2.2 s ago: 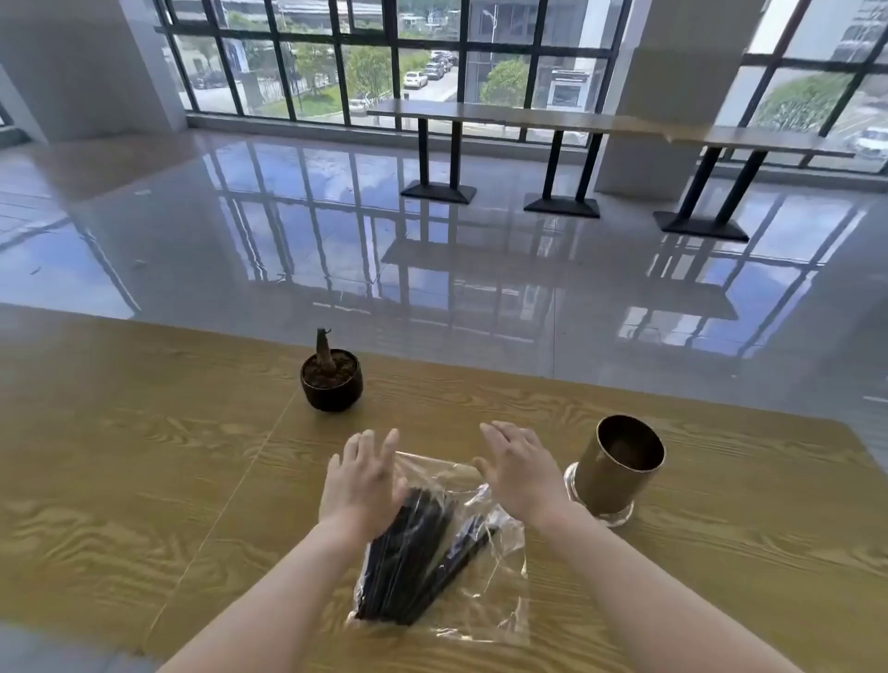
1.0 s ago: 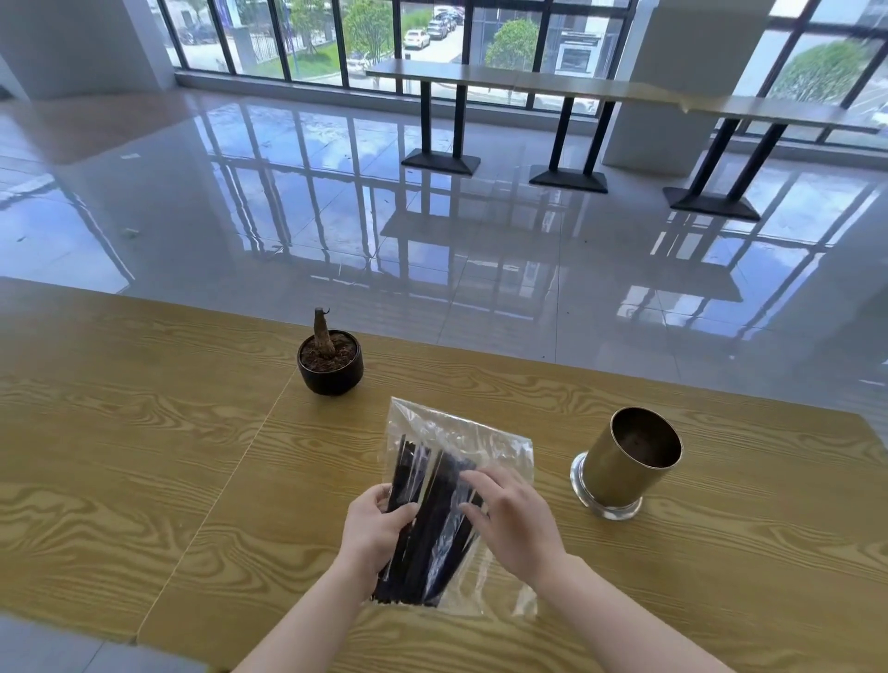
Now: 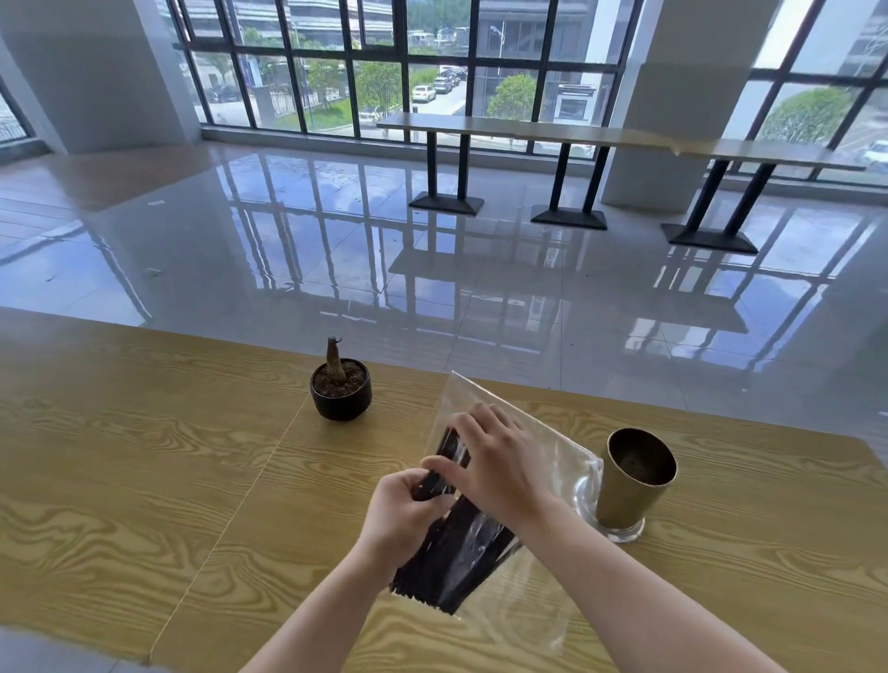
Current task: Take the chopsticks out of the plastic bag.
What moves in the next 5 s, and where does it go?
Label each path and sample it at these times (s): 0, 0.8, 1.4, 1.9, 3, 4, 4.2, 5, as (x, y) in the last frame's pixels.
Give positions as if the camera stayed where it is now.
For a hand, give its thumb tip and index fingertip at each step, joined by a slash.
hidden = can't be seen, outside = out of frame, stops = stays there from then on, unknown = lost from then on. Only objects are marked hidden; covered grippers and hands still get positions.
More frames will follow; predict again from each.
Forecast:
clear plastic bag: (499, 516) (469, 514) (449, 495) (441, 497) (455, 489) (515, 486) (497, 462) (464, 435)
bundle of black chopsticks: (451, 534) (439, 542) (427, 524) (419, 528) (431, 517) (496, 504) (480, 492) (486, 490)
left hand: (454, 500)/(446, 508) (424, 506)/(424, 502) (412, 491)/(414, 488) (405, 493)/(405, 487) (435, 486)/(436, 481) (495, 393)/(427, 307) (472, 365)/(461, 334) (370, 327)/(341, 299)
right hand: (429, 458)/(458, 432) (511, 366)/(508, 372) (477, 488)/(501, 427) (450, 460)/(468, 442) (446, 427)/(458, 433) (445, 340)/(448, 347) (474, 345)/(472, 336) (498, 423)/(498, 406)

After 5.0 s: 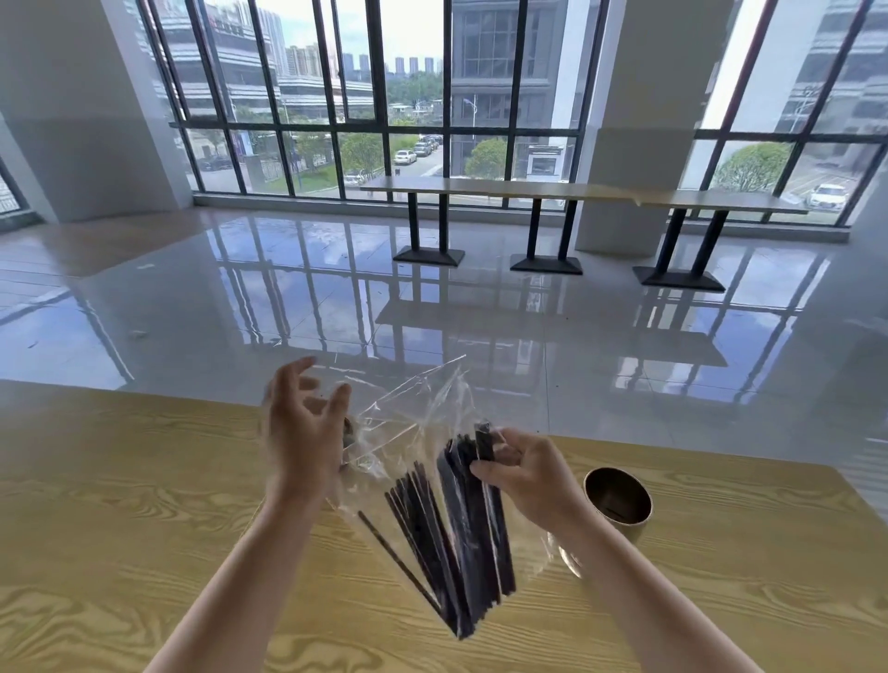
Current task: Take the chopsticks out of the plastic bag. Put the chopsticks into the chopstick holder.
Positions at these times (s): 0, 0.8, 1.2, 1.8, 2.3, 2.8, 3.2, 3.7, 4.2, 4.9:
clear plastic bag: (433, 483) (429, 501) (469, 489) (496, 461) (495, 432) (495, 425) (486, 390) (488, 422) (585, 408) (837, 478)
bundle of black chopsticks: (455, 536) (485, 549) (510, 544) (525, 526) (515, 505) (520, 518) (510, 478) (504, 505) (605, 504) (848, 572)
left hand: (345, 383)/(318, 359) (349, 340)/(353, 347) (333, 390)/(314, 371) (424, 409)/(404, 380) (406, 414)/(391, 421) (402, 401)/(389, 410) (351, 463)/(331, 452) (468, 448)/(477, 443) (567, 444)/(573, 447) (742, 479)/(752, 491)
right hand: (470, 470)/(469, 453) (504, 468)/(499, 458) (527, 439)/(516, 427) (560, 439)/(544, 430) (558, 443)/(545, 413) (582, 383)/(567, 379) (567, 363)/(550, 362) (553, 388)/(541, 375) (857, 540)/(806, 466) outside

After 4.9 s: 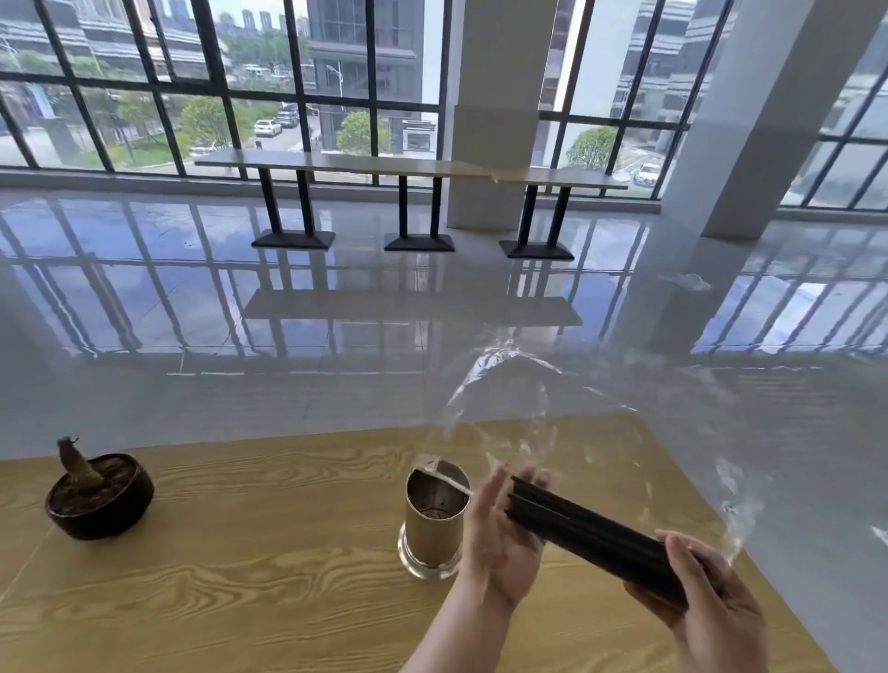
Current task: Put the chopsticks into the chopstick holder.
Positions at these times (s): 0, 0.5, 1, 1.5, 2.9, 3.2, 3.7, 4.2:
clear plastic bag: (597, 451) (597, 433) (557, 413) (522, 404) (482, 384) (465, 378) (458, 368) (455, 370)
bundle of black chopsticks: (604, 541) (632, 529) (597, 473) (571, 458) (500, 469) (482, 467) (451, 475) (442, 477)
left hand: (520, 469)/(531, 477) (553, 470)/(555, 475) (523, 451)/(527, 451) (505, 446)/(515, 449) (463, 454)/(502, 452) (430, 472)/(492, 457) (423, 476)/(482, 463) (436, 495)/(485, 483)
right hand: (663, 550)/(652, 552) (686, 524)/(677, 517) (626, 447)/(619, 439) (589, 427)/(586, 425) (541, 404)/(555, 403) (518, 382)/(534, 382) (508, 360)/(526, 385) (508, 357)/(515, 377)

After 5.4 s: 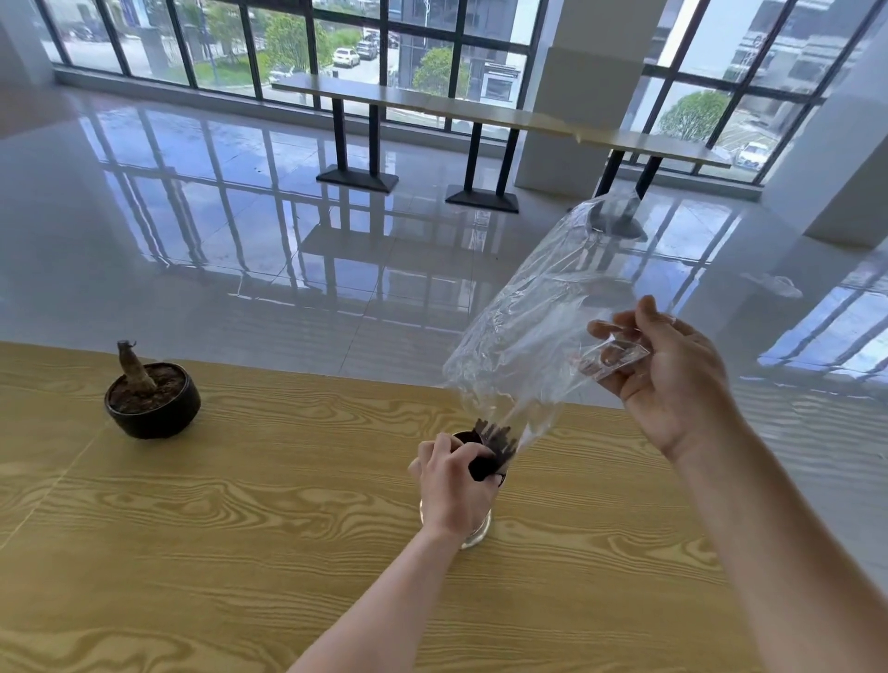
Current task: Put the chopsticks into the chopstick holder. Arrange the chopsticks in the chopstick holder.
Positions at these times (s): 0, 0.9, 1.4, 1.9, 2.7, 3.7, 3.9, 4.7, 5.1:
clear plastic bag: (548, 319) (564, 319) (567, 323) (575, 330) (620, 287) (518, 315) (403, 358) (187, 546) (197, 548)
left hand: (502, 474)/(492, 452) (506, 472)/(493, 430) (511, 464)/(500, 444) (504, 460)/(498, 433) (505, 448)/(496, 452) (367, 419)/(400, 383) (296, 416)/(301, 410) (73, 577)/(45, 601) (89, 608)/(68, 609)
right hand: (637, 301)/(613, 321) (677, 295)/(660, 312) (683, 300)/(673, 316) (686, 299)/(674, 315) (754, 244)/(722, 269) (630, 314)/(601, 332) (501, 387)/(483, 403) (281, 578)/(292, 578) (265, 570)/(289, 576)

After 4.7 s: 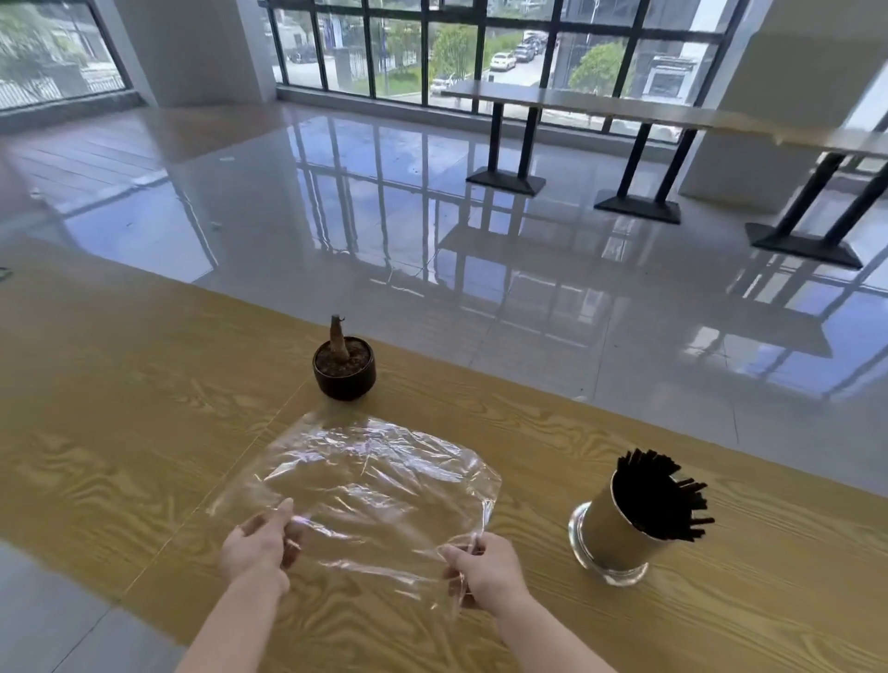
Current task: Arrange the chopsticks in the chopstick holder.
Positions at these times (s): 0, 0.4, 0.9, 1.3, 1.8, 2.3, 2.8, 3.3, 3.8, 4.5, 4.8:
bundle of black chopsticks: (658, 497) (658, 497) (658, 497) (658, 497) (659, 492) (659, 486) (650, 482) (647, 480) (648, 478) (641, 474) (637, 476)
left hand: (291, 500)/(272, 512) (291, 526)/(276, 522) (382, 528)/(385, 500) (597, 553)/(571, 477) (652, 522)/(638, 458) (645, 514)/(648, 453) (642, 497)/(640, 471) (640, 488)/(623, 434) (645, 467)/(640, 445) (642, 469)/(638, 466) (648, 484)/(625, 443)
right hand: (444, 555)/(451, 557) (425, 541)/(443, 553) (494, 540)/(504, 529) (650, 596)/(663, 599) (669, 536)/(719, 478) (661, 508)/(665, 477) (643, 484)/(651, 463) (638, 474)/(653, 448) (652, 469)/(649, 464) (640, 462)/(652, 474) (644, 468)/(653, 440)

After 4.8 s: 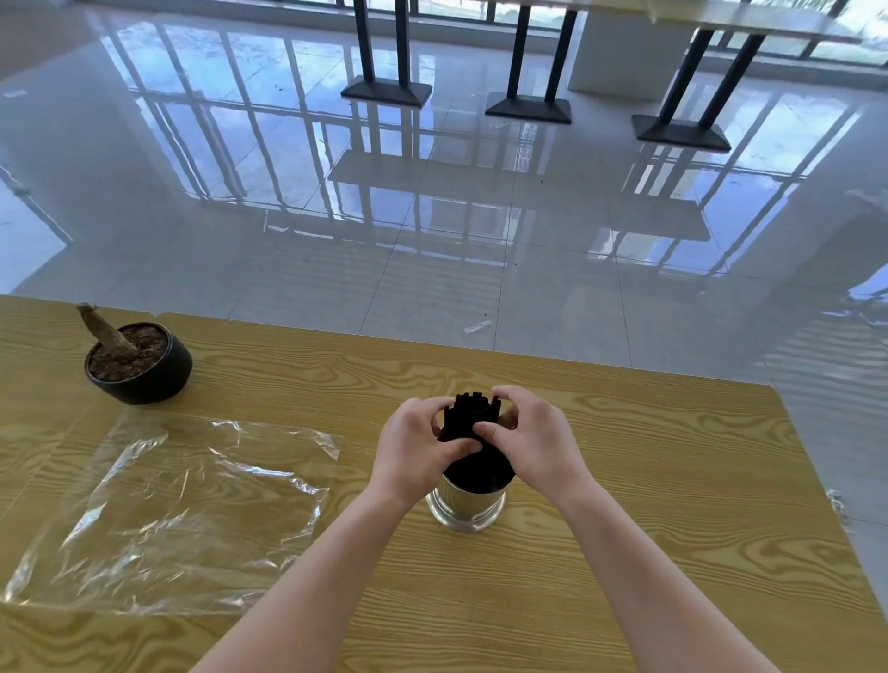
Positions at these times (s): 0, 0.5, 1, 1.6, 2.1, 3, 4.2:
pair of black chopsticks: hidden hidden hidden hidden (567, 336) (499, 404) hidden
left hand: (479, 441)/(459, 397) (501, 443)/(488, 417) (499, 434)/(489, 413) (479, 441)/(452, 397) (455, 425)/(458, 445) (511, 425)/(512, 438) (452, 424)/(446, 414)
right hand: (476, 423)/(489, 387) (482, 416)/(478, 401) (487, 416)/(488, 393) (485, 396)/(485, 396) (616, 294)/(612, 305) (485, 384)/(481, 374) (456, 395)/(441, 380)

